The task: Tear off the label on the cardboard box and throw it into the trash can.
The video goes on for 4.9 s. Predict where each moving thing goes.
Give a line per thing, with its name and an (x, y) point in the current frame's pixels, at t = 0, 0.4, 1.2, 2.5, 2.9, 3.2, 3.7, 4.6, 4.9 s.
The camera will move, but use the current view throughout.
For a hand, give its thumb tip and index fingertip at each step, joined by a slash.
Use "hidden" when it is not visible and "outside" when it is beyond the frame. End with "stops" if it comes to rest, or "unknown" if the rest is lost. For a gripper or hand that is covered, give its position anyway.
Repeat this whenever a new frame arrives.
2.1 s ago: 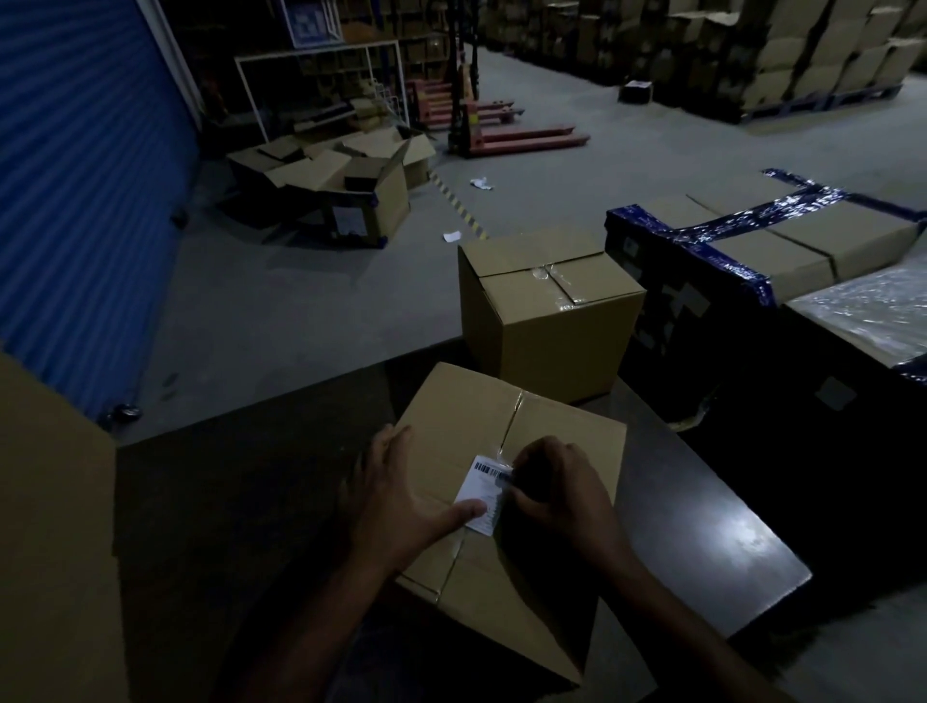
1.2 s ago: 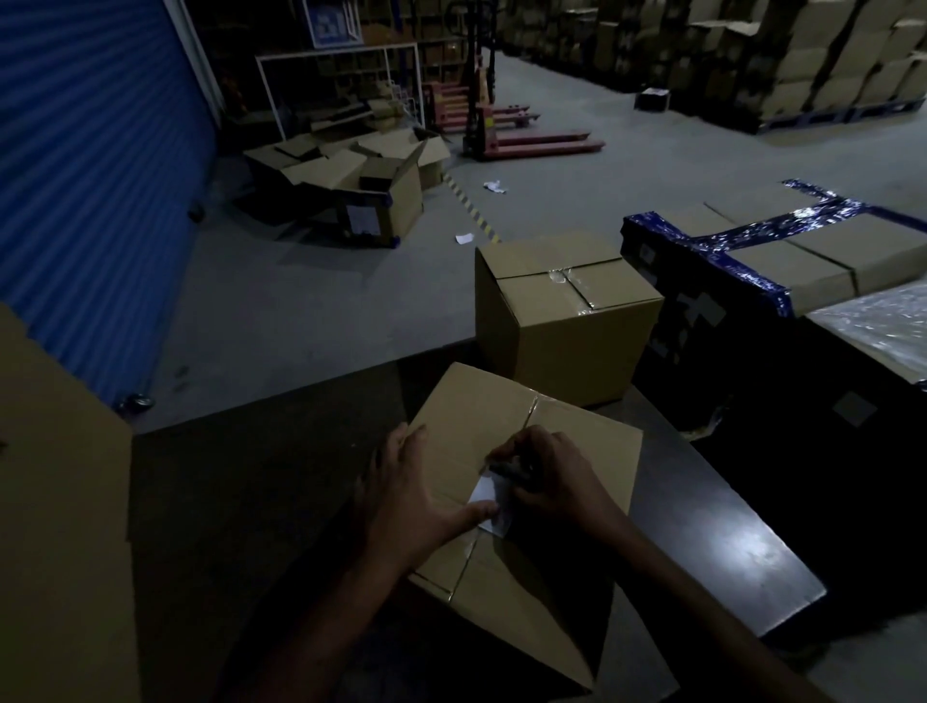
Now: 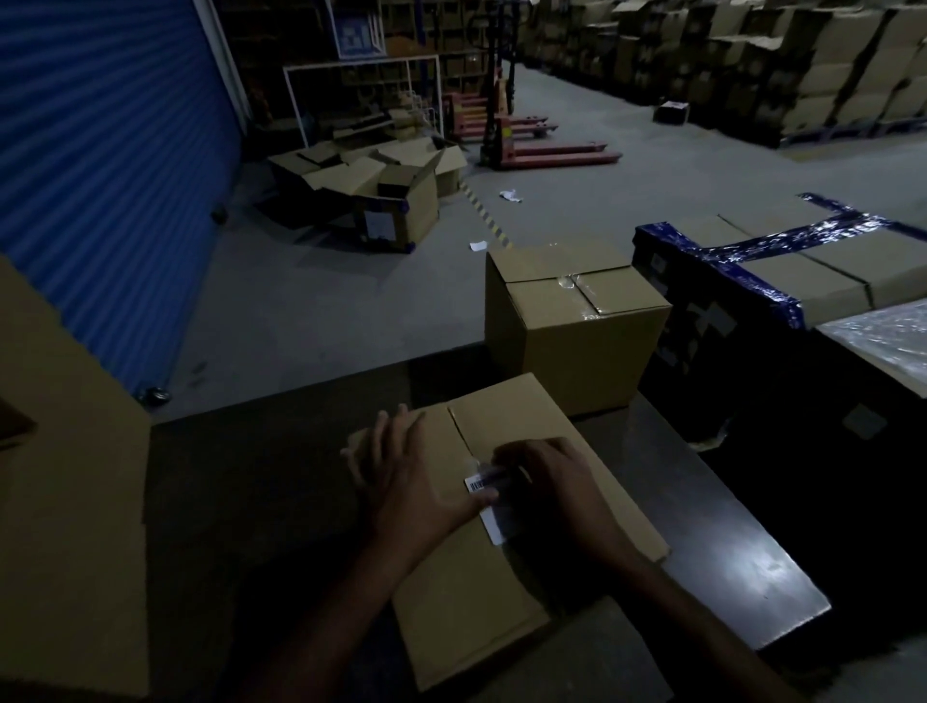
brown cardboard box: (500, 525) (500, 526) (494, 517) (484, 520) (483, 519) (479, 517) (483, 513) (477, 515) (472, 525)
white barcode label: (495, 506) (495, 505) (496, 488) (496, 488) (501, 488) (494, 480) (490, 484) (490, 482) (481, 474)
left hand: (497, 484)/(424, 405) (493, 488)/(434, 424) (480, 469)/(394, 400) (496, 488)/(410, 411) (497, 484)/(412, 408) (482, 476)/(398, 418) (486, 487)/(398, 417) (463, 469)/(393, 424) (435, 501)/(356, 449)
right hand: (504, 517)/(495, 454) (502, 487)/(499, 447) (514, 497)/(509, 468) (518, 499)/(526, 479) (533, 502)/(545, 484) (521, 489)/(526, 475) (507, 487)/(516, 465) (516, 512)/(518, 488) (504, 466)/(509, 466)

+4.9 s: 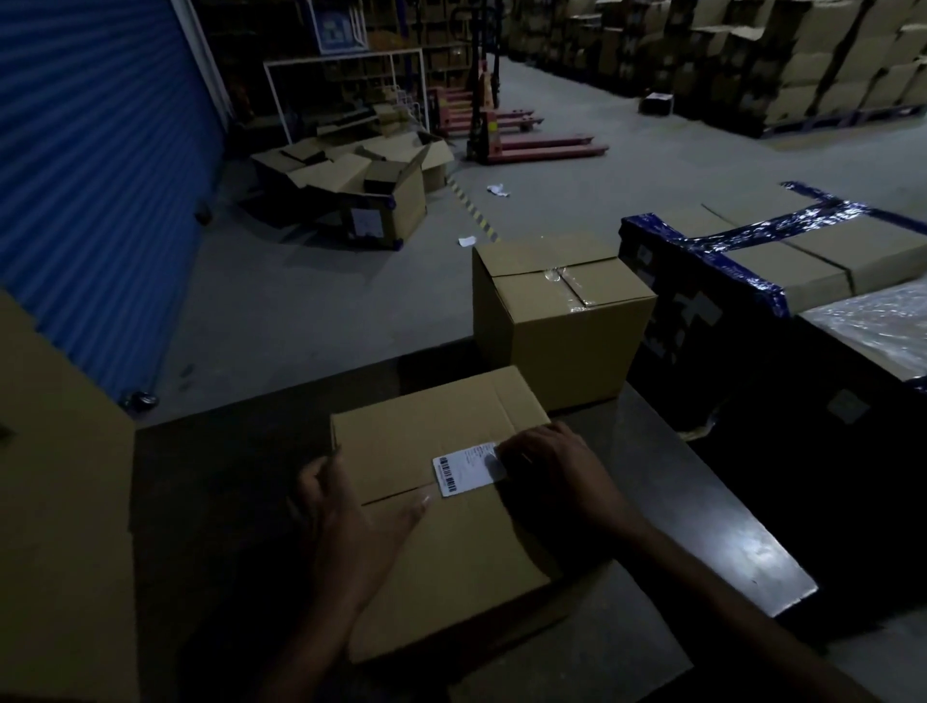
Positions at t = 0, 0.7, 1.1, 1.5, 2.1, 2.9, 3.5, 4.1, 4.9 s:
brown cardboard box: (461, 519) (463, 522) (464, 523) (463, 522) (466, 521) (467, 521) (460, 527) (426, 498) (426, 498)
white barcode label: (469, 468) (467, 466) (465, 466) (464, 466) (465, 467) (465, 464) (514, 473) outside outside
left hand: (423, 496)/(343, 447) (449, 484)/(374, 421) (450, 483)/(375, 425) (453, 485)/(376, 425) (453, 483)/(378, 426) (454, 485)/(383, 426) (403, 457)/(384, 433) outside outside
right hand: (491, 459)/(497, 459) (488, 473)/(501, 457) (488, 468)/(498, 445) (483, 459)/(492, 434) (485, 454)/(491, 430) (460, 450)/(471, 443) (531, 458)/(533, 465) outside outside

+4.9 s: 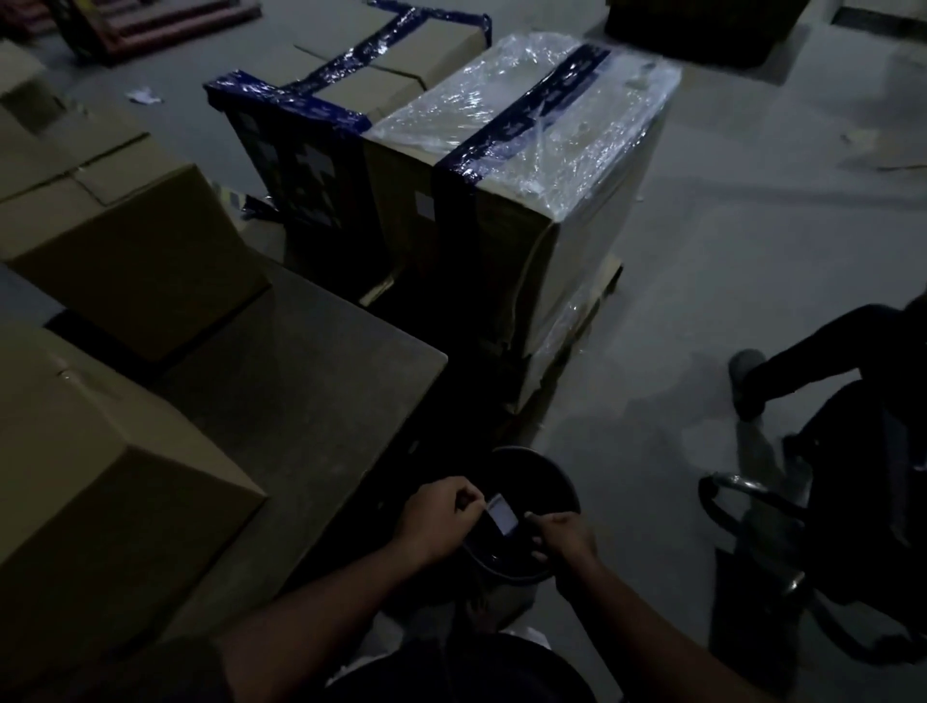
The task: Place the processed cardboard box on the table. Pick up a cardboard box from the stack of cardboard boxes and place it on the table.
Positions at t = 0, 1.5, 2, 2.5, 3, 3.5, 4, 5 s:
brown cardboard box: (94, 493) outside outside outside outside stops
left hand: (479, 502)/(480, 501) outside outside outside outside unknown
right hand: (524, 518)/(535, 544) outside outside outside outside unknown

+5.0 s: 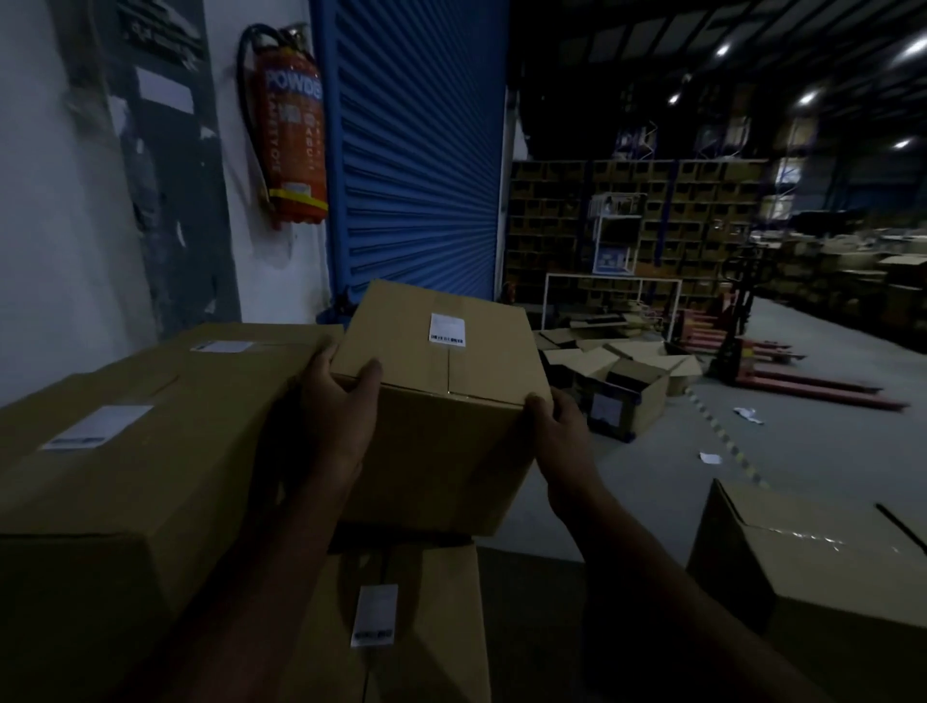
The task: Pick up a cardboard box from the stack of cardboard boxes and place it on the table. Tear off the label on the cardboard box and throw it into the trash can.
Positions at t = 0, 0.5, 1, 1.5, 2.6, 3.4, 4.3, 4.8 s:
brown cardboard box: (439, 399) (642, 524) outside outside outside outside outside outside
white barcode label: (448, 329) (448, 329) (448, 329) (448, 329) outside outside outside outside
left hand: (374, 356)/(337, 338) (603, 523)/(533, 485) outside outside outside outside outside outside
right hand: (537, 392)/(535, 382) (919, 558)/(893, 520) outside outside outside outside outside outside

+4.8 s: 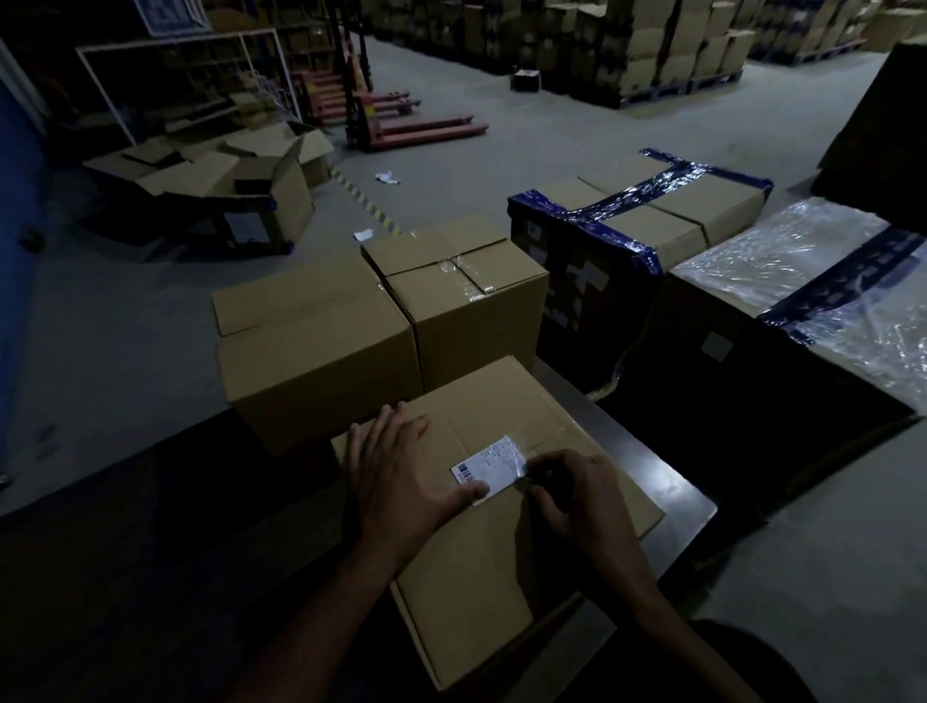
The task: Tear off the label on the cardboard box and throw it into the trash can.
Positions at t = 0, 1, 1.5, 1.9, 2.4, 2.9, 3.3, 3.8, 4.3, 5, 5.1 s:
brown cardboard box: (492, 515) (502, 504) (504, 505) (504, 504) (497, 497) (499, 503) (518, 501) (520, 504) (516, 506) (498, 513) (489, 513)
left hand: (488, 484)/(425, 413) (483, 473)/(398, 405) (484, 475)/(398, 407) (484, 473)/(398, 407) (461, 461)/(396, 409) (470, 531)/(374, 457) (497, 461)/(408, 378) (496, 468)/(418, 392) (497, 469)/(415, 388) (472, 475)/(374, 408) (462, 476)/(364, 411)
right hand: (526, 490)/(527, 473) (504, 453)/(505, 440) (503, 465)/(503, 442) (493, 464)/(490, 435) (535, 495)/(543, 472) (527, 426)/(518, 415) (509, 460)/(505, 425) (506, 461)/(508, 427) (513, 467)/(518, 440) (520, 484)/(522, 472) (523, 479)/(521, 466)

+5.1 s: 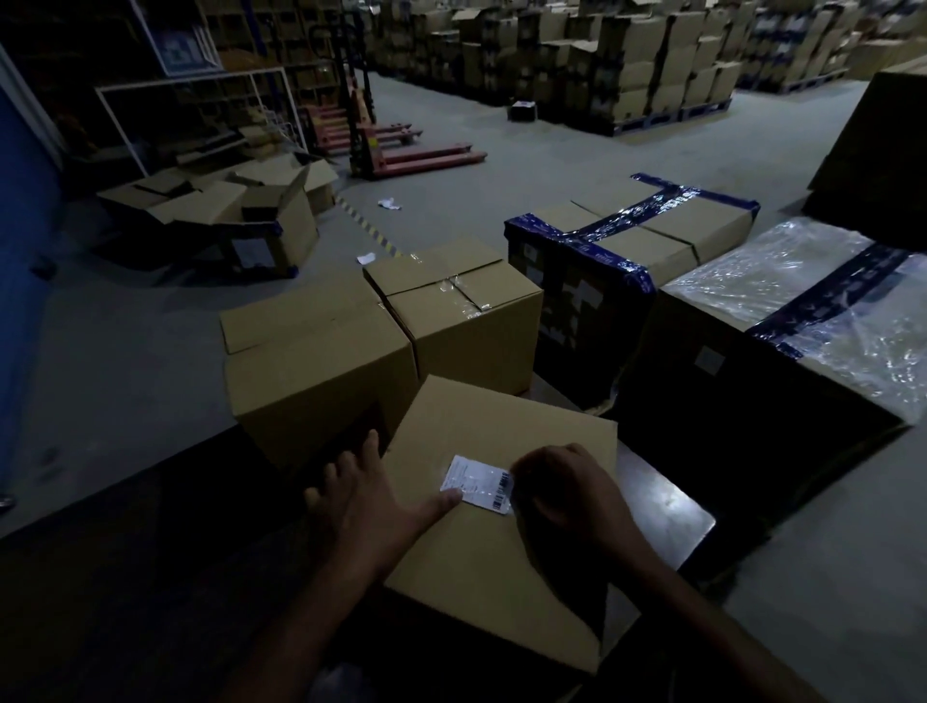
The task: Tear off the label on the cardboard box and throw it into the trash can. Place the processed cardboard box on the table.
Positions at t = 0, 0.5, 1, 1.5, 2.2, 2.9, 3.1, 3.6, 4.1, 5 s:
brown cardboard box: (485, 522) (486, 522) (485, 522) (487, 522) (487, 522) (493, 521) (494, 525) (493, 518) (452, 505) (452, 505)
white barcode label: (478, 484) (475, 484) (475, 483) (476, 483) (474, 485) (475, 484) (475, 482) (551, 503) (848, 685) hidden
left hand: (458, 485)/(364, 424) (489, 488)/(400, 417) (488, 489)/(399, 418) (487, 489)/(398, 417) (492, 506)/(402, 417) (446, 456)/(402, 420) (396, 460)/(392, 421) (427, 475)/(418, 437) (868, 684)/(858, 664) outside/(849, 681)
right hand: (517, 488)/(515, 475) (510, 491)/(519, 465) (509, 491)/(517, 469) (511, 484)/(524, 461) (503, 490)/(521, 467) (486, 470)/(501, 473) (486, 459)/(492, 479) (582, 488)/(577, 498) (850, 698)/(846, 698) outside

